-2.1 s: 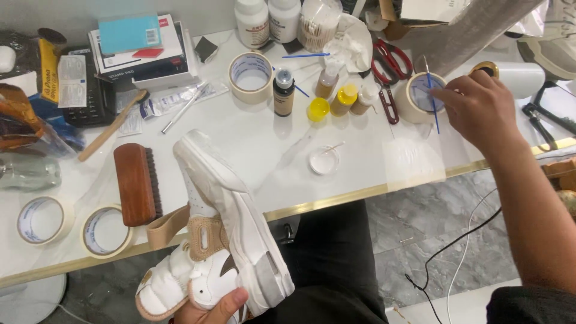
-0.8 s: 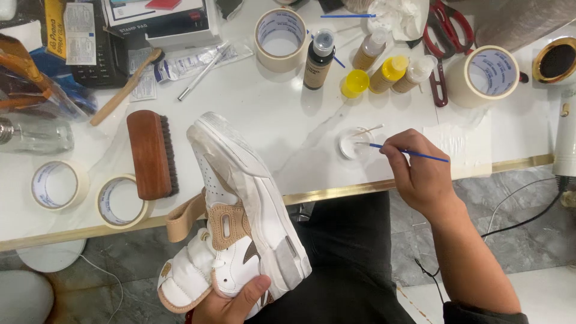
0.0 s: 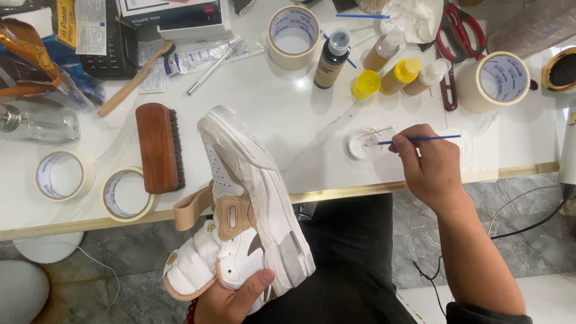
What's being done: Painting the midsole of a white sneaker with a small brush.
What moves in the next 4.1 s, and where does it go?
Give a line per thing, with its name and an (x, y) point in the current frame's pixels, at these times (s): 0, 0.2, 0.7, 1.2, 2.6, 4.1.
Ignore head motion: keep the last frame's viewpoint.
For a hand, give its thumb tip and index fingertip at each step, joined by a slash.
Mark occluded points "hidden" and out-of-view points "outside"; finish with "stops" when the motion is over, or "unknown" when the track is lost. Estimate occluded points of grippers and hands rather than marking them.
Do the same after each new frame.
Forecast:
white and tan sneaker: (247, 212) (248, 213) (254, 212) (266, 219) (268, 233) (271, 237)
small blue paintbrush: (414, 140) (423, 135) (446, 146) (423, 263) (418, 260) (386, 308)
left hand: (266, 274)/(256, 238) (267, 274)/(261, 240) (269, 271)/(270, 244) (273, 283)/(284, 260) (275, 310)/(282, 260) (276, 315)/(285, 281)
right hand: (397, 138)/(401, 139) (409, 131)/(410, 136) (431, 136)/(429, 143) (424, 261)/(422, 239) (379, 251)/(379, 236) (362, 311)/(371, 287)

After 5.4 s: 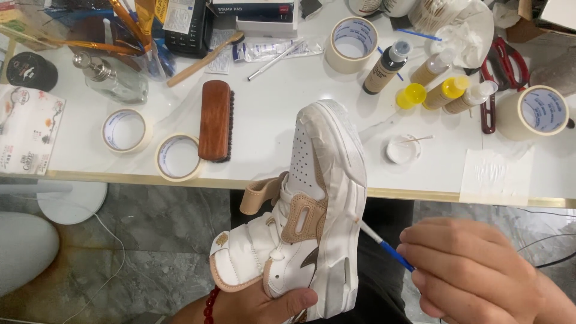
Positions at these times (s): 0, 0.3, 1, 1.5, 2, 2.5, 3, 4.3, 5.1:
white and tan sneaker: (309, 223) (309, 224) (306, 215) (306, 218) (302, 217) (308, 228) (305, 229) (313, 234) (311, 234)
small blue paintbrush: (430, 281) (429, 276) (413, 287) (445, 262) (444, 264) (446, 257) (450, 274) (457, 266) (474, 262)
left hand: (314, 294)/(315, 240) (313, 294)/(314, 233) (302, 288)/(311, 260) (306, 290)/(314, 253) (302, 289)/(309, 252) (309, 299)/(312, 249) (305, 298)/(309, 238) (313, 304)/(308, 240) (312, 306)/(310, 244)
right hand: (407, 292)/(420, 266) (404, 286)/(424, 260) (405, 291)/(416, 273) (421, 267)/(431, 245) (423, 274)/(431, 247) (427, 262)/(438, 238) (431, 278)/(442, 256) (440, 268)/(457, 253) (462, 270)/(467, 244)

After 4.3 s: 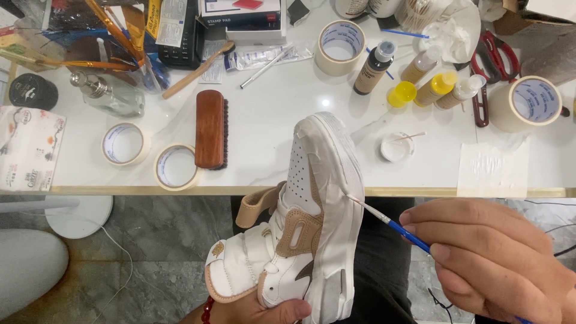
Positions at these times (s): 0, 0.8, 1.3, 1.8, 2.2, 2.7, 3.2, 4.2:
small blue paintbrush: (441, 257) (455, 252) (470, 239) (469, 235) (470, 222) (483, 192) (482, 194) (491, 140)
right hand: (424, 260)/(440, 244) (444, 261)/(448, 235) (449, 237)/(454, 214) (460, 228)/(459, 223) (452, 215)/(453, 204) (500, 183)/(482, 176) (478, 185)/(464, 182) (493, 134)/(470, 129)

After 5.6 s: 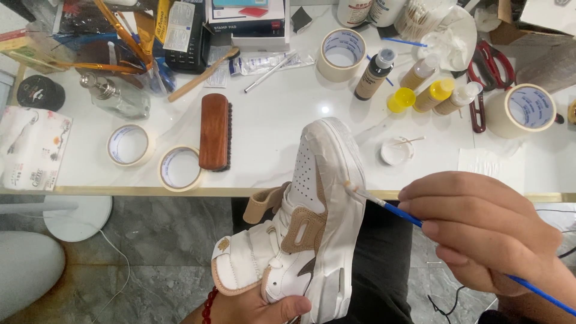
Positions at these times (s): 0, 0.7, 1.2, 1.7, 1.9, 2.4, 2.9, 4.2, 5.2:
white and tan sneaker: (310, 232) (309, 229) (301, 225) (300, 225) (300, 227) (288, 220) stops
small blue paintbrush: (450, 241) (472, 235) (468, 244) (439, 258) (417, 269) (380, 297) (382, 288) (395, 279) (385, 284)
left hand: (306, 301)/(303, 239) (305, 298)/(303, 245) (301, 295)/(303, 241) (302, 296)/(306, 245) (300, 298)/(303, 243) (292, 289)/(294, 251) (291, 285)/(299, 239) (289, 288)/(298, 267) (286, 281)/(292, 232)
right hand: (429, 239)/(433, 215) (450, 229)/(453, 208) (430, 232)/(441, 216) (417, 264)/(425, 241) (394, 272)/(409, 255) (369, 295)/(384, 289) (373, 296)/(380, 276) (381, 291)/(391, 269) (372, 295)/(382, 267)

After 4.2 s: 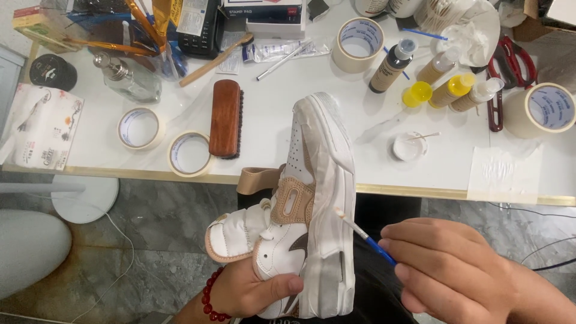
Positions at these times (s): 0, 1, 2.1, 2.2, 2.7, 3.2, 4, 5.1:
white and tan sneaker: (302, 212) (299, 211) (311, 213) (312, 217) (312, 217) (315, 219) (311, 219) (305, 213)
small blue paintbrush: (409, 277) (398, 282) (440, 201) (457, 190) (463, 211) (431, 256) (400, 280) (395, 296)
left hand: (294, 281)/(303, 260) (292, 274)/(299, 226) (299, 267)/(308, 225) (301, 272)/(309, 224) (306, 283)/(314, 237) (310, 291)/(317, 241) (308, 290)/(320, 245) (299, 282)/(308, 242)
right hand: (394, 288)/(406, 268) (384, 292)/(395, 265) (419, 204)/(406, 197) (431, 191)/(417, 183) (441, 204)/(434, 195) (410, 272)/(426, 239) (390, 290)/(404, 271) (389, 306)/(398, 286)

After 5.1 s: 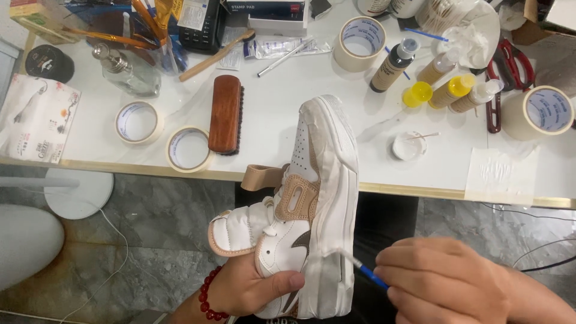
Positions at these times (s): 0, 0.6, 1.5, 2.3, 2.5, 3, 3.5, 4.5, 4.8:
white and tan sneaker: (305, 211) (303, 210) (296, 208) (289, 198) (289, 199) (302, 199) (307, 206) (305, 213) (308, 214)
small blue paintbrush: (396, 293) (455, 251) (434, 278) (453, 150) (462, 149) (506, 168) (448, 249) (432, 261) (464, 220)
left hand: (298, 279)/(307, 240) (294, 277)/(301, 231) (289, 270)/(295, 229) (295, 253)/(292, 224) (295, 253)/(291, 222) (301, 255)/(304, 226) (305, 273)/(310, 244) (302, 283)/(309, 252) (307, 284)/(313, 240)
right hand: (390, 303)/(399, 283) (412, 243)/(415, 222) (432, 280)/(440, 267) (443, 143)/(443, 148) (446, 145)/(445, 149) (513, 161)/(495, 170) (437, 254)/(445, 232) (422, 267)/(425, 245) (442, 215)/(441, 200)

